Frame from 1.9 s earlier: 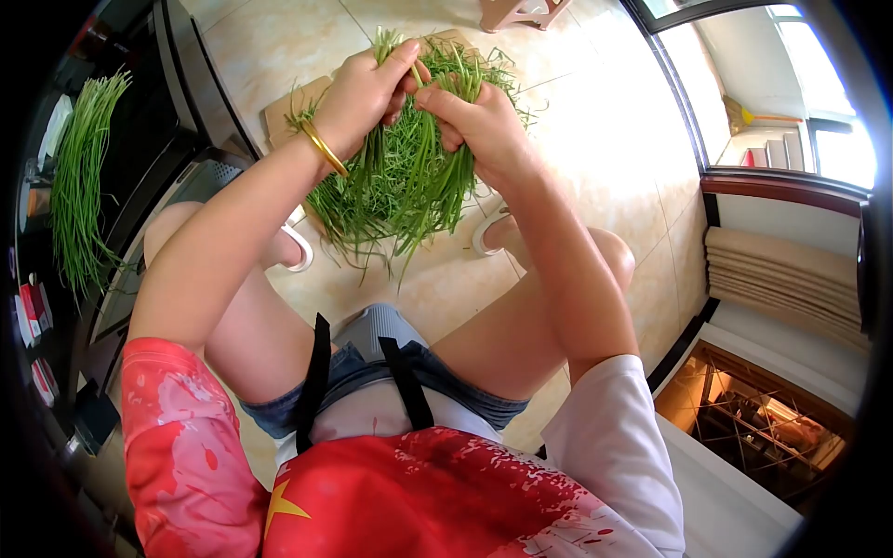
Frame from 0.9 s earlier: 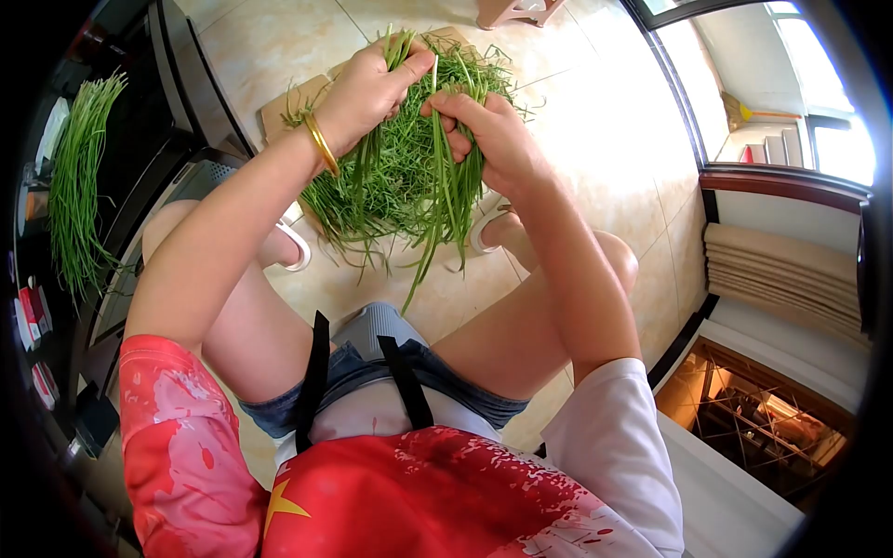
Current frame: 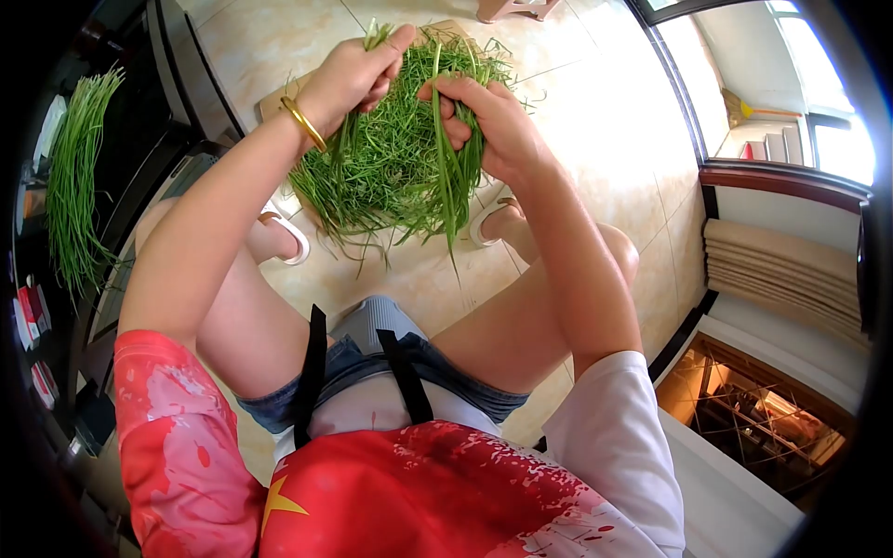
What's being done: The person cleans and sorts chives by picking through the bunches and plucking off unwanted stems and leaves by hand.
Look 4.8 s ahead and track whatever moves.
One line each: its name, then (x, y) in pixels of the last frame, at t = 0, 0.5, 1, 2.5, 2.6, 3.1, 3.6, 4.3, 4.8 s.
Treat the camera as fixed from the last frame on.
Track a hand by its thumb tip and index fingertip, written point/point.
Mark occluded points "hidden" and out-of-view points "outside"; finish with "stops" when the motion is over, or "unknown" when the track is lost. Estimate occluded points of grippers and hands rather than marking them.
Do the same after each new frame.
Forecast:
bunch of green chives with trimmed ends: (347, 128) (356, 111) (341, 94) (334, 88) (333, 88) (335, 88) (331, 82) (364, 148) (365, 126)
bunch of green chives with ragged ends: (460, 165) (475, 154) (495, 152) (468, 175) (468, 175) (468, 178) (468, 163) (456, 158) (461, 152)
left hand: (409, 43)/(396, 72) (382, 17)/(396, 34) (334, 1)/(348, 11) outside/(329, 10) (316, 1)/(328, 14) (321, 3)/(332, 15) outside/(320, 4) (448, 81)/(442, 89) (412, 34)/(408, 61)
right hand: (442, 84)/(428, 105) (462, 72)/(439, 83) (476, 67)/(455, 81) (430, 99)/(427, 122) (437, 94)/(431, 117) (454, 85)/(438, 102) (438, 98)/(441, 106) (438, 66)/(421, 71) (431, 76)/(424, 93)

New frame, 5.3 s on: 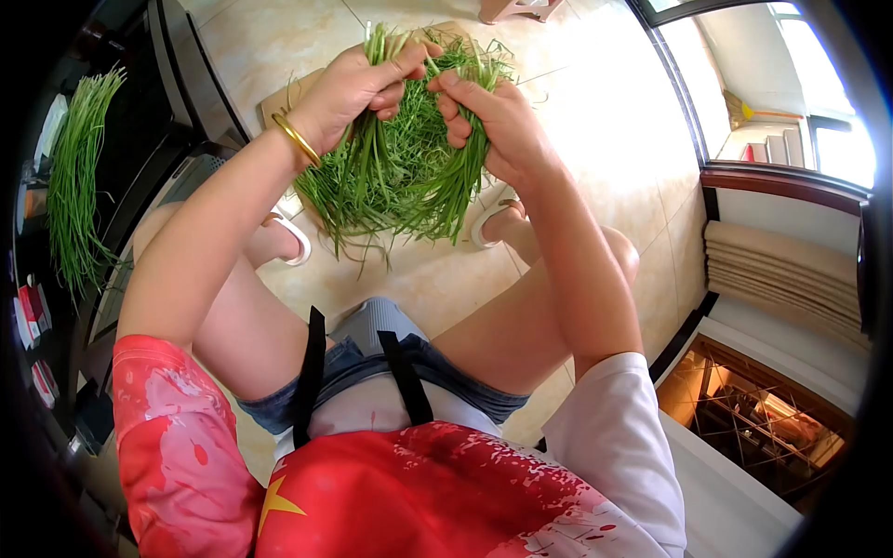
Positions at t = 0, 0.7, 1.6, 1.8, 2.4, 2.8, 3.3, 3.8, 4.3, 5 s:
bunch of green chives with trimmed ends: (367, 131) (360, 151) (361, 126) (371, 139) (351, 123) (356, 135) (361, 120) (362, 120) (359, 109) (373, 142)
left hand: (414, 36)/(418, 68) (440, 68)/(434, 84) (416, 40)/(409, 65) (430, 67)/(422, 84) (389, 27)/(396, 51) (430, 57)/(421, 73) (398, 32)/(413, 46) (387, 35)/(413, 41) (360, 16)/(387, 20) (451, 66)/(450, 76)
right hand: (450, 76)/(433, 92) (478, 48)/(428, 60) (444, 82)/(438, 90) (433, 85)/(436, 91) (440, 88)/(441, 91) (445, 84)/(438, 100) (463, 72)/(454, 92) (402, 140)/(413, 134) (450, 84)/(456, 78) (444, 93)/(444, 101)

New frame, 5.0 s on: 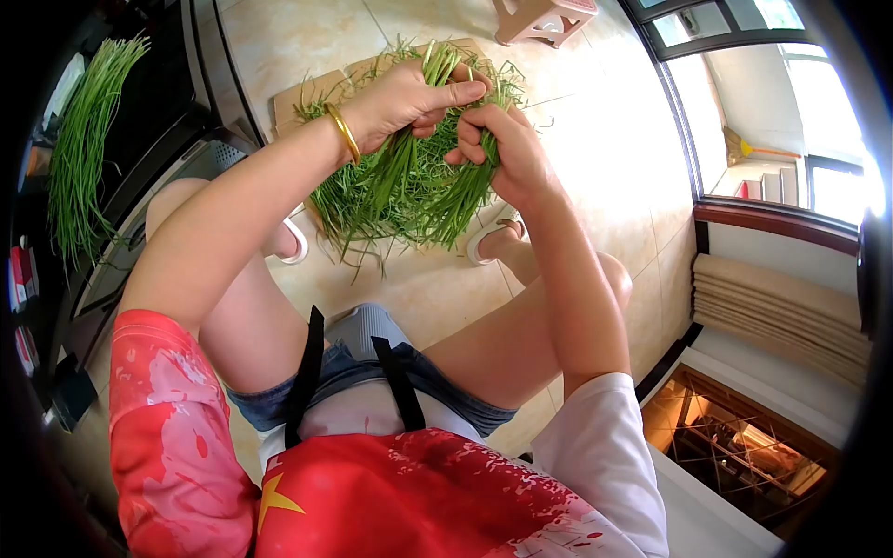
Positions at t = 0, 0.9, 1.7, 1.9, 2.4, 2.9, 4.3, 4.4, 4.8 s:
bunch of green chives with trimmed ends: (398, 151) (365, 85) (376, 91) (368, 88) (365, 90) (364, 86) (393, 135) (391, 137) (382, 134)
bunch of green chives with ragged ends: (473, 176) (497, 161) (489, 165) (504, 166) (517, 167) (513, 167) (485, 172) stops
left hand: (483, 88)/(478, 96) outside outside/(392, 6) outside/(382, 3) outside outside (457, 62)/(450, 82) (457, 64)/(457, 77) (468, 84)/(461, 83)
right hand: (472, 112)/(470, 120) (508, 96)/(489, 88) (475, 86)/(452, 97) (497, 85)/(473, 100) (501, 88)/(485, 95) (490, 102)/(481, 99) (472, 100)/(467, 105) (471, 100)/(468, 110) (475, 101)/(477, 105)

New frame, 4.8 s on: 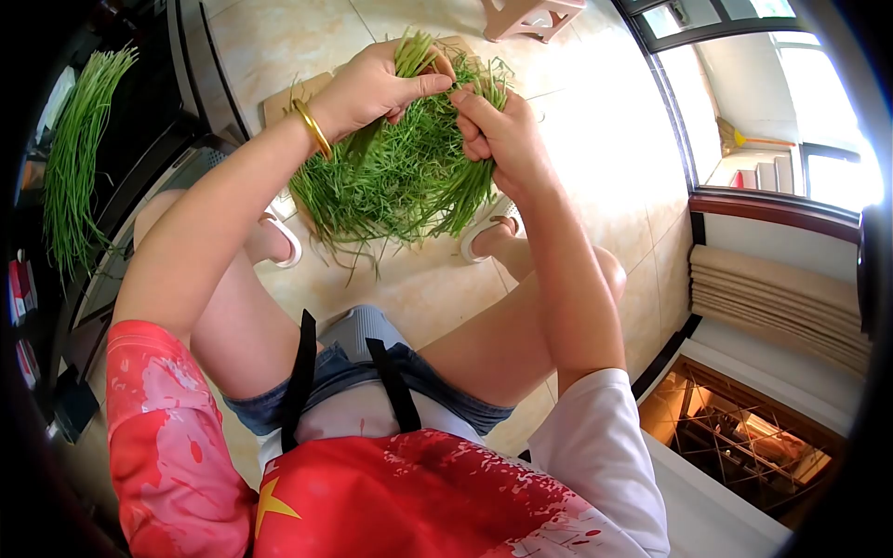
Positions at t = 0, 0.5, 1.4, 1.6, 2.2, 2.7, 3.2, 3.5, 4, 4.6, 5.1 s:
bunch of green chives with trimmed ends: (366, 134) (360, 110) (360, 125) (362, 134) (373, 124) (366, 123) (358, 121) (379, 137) (363, 85) (373, 166) (358, 119)
bunch of green chives with ragged ends: (476, 170) (489, 173) (502, 175) (492, 175) (472, 176) (474, 179) (481, 173) (477, 175) (485, 154) (456, 179) (467, 173)
left hand: (450, 80)/(444, 80) (412, 33)/(404, 52) (423, 73)/(408, 65) (442, 89)/(428, 93) (426, 46)/(424, 58) (407, 39)/(404, 58) (428, 53)/(412, 58) (442, 59)/(446, 77) outside/(358, 14) (465, 107)/(456, 118) (415, 32)/(409, 64)
right hand: (457, 97)/(460, 101) (474, 100)/(475, 106) (488, 98)/(488, 104) (486, 96)/(489, 105) (467, 95)/(462, 103) (469, 95)/(465, 105) (467, 98)/(467, 107) (467, 99)/(463, 109) (514, 76)/(493, 84) (468, 76)/(434, 84) (469, 91)/(453, 85)

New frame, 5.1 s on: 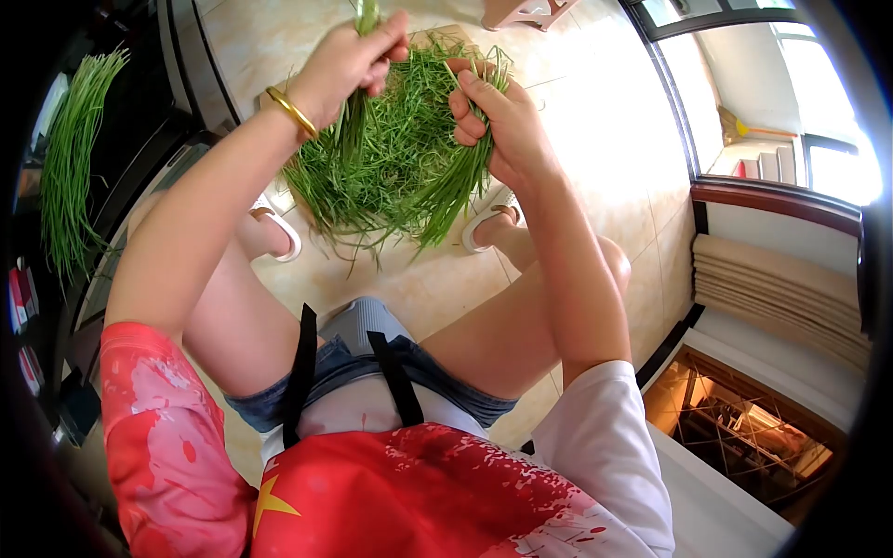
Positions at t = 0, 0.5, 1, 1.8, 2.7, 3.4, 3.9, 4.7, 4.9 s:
bunch of green chives with trimmed ends: (353, 109) (357, 83) (367, 96) (373, 134) (362, 122) (374, 124) (382, 128) (376, 151) (388, 146)
bunch of green chives with ragged ends: (467, 162) (480, 146) (471, 155) (461, 167) (471, 169) (465, 174) (488, 185) (465, 168) (469, 165)
left hand: (411, 18)/(406, 51) outside/(383, 9) (395, 7)/(401, 35) (450, 62)/(440, 80) (419, 30)/(422, 56) (438, 45)/(435, 59) (460, 67)/(455, 65) (462, 88)/(450, 93) (458, 77)/(450, 87)
right hand: (467, 78)/(451, 72) (509, 67)/(493, 61) (506, 51)/(464, 53) (446, 86)/(438, 97) (456, 90)/(446, 103) (461, 82)/(449, 109) (488, 98)/(477, 124) (466, 89)/(456, 89) (468, 88)/(464, 86)

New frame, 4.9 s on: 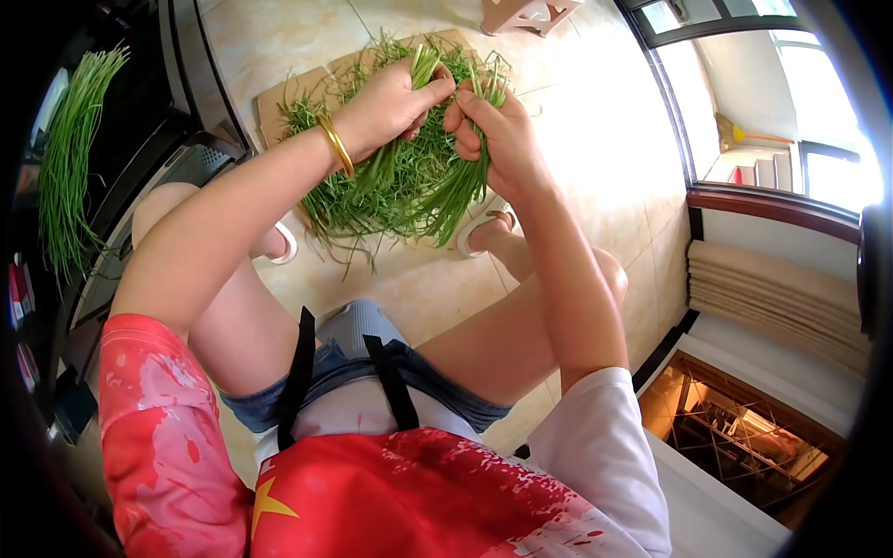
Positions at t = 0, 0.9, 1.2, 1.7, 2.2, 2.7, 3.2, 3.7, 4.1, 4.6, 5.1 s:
bunch of green chives with trimmed ends: (385, 153) (381, 133) (391, 149) (385, 138) (385, 151) (390, 150) (386, 151) (354, 75) (346, 63) (336, 75) (346, 90)
bunch of green chives with ragged ends: (466, 173) (457, 166) (455, 165) (459, 168) (458, 171) (458, 169) (459, 166) (478, 179) (516, 178) (560, 162) (505, 168)
left hand: (457, 85)/(449, 95) (434, 49)/(420, 86) (450, 74)/(434, 111) (443, 56)/(424, 95) (461, 78)/(443, 109) (440, 65)/(429, 95) (448, 82)/(452, 92) outside outside outside outside
right hand: (466, 96)/(462, 95) (455, 95)/(454, 87) (455, 94)/(454, 86) (459, 97)/(459, 89) (457, 100)/(459, 91) (462, 97)/(461, 90) (462, 93)/(454, 89) (471, 116)/(461, 112) (516, 115)/(506, 113) (614, 94)/(598, 86) (533, 85)/(526, 84)

